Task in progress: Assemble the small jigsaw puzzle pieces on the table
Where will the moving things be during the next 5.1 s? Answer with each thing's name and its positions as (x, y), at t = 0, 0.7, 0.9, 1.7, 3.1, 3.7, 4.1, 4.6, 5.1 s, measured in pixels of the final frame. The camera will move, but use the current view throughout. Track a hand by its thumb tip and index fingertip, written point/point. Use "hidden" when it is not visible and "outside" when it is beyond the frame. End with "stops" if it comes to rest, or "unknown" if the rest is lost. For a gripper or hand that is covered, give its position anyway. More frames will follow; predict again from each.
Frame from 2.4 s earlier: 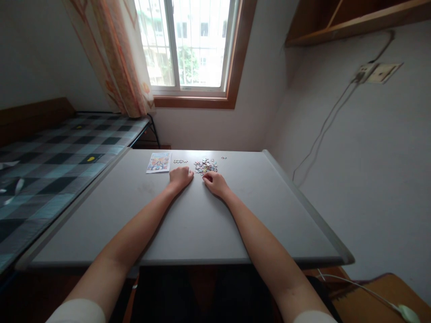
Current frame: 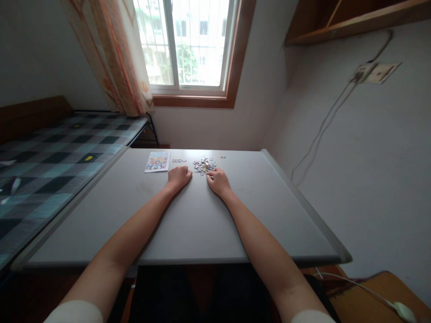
left hand: (189, 171)/(186, 173) (189, 171)/(186, 174) (189, 171)/(186, 174) (189, 171)/(187, 173) (190, 171)/(188, 172) (197, 174)/(198, 171) (195, 172)/(197, 168) (197, 174)/(200, 170) (197, 173)/(200, 171)
right hand: (208, 176)/(205, 175) (213, 175)/(211, 172) (213, 174)/(211, 171) (218, 174)/(218, 170) (215, 175)/(216, 170) stops

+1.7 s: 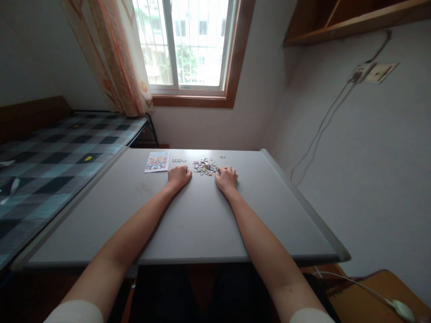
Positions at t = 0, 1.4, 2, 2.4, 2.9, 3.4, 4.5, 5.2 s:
left hand: (189, 171)/(186, 173) (190, 170)/(187, 172) (197, 174)/(198, 171) (195, 172)/(197, 168) (197, 173)/(200, 170) (197, 173)/(199, 171) (191, 167)/(193, 166) (201, 173)/(201, 174)
right hand: (218, 174)/(218, 170) (214, 174)/(215, 170) (214, 175)/(215, 170) (214, 175)/(215, 170) (214, 175)/(215, 170) (214, 175)/(214, 170) (214, 175)/(214, 170) (204, 176)/(203, 175)

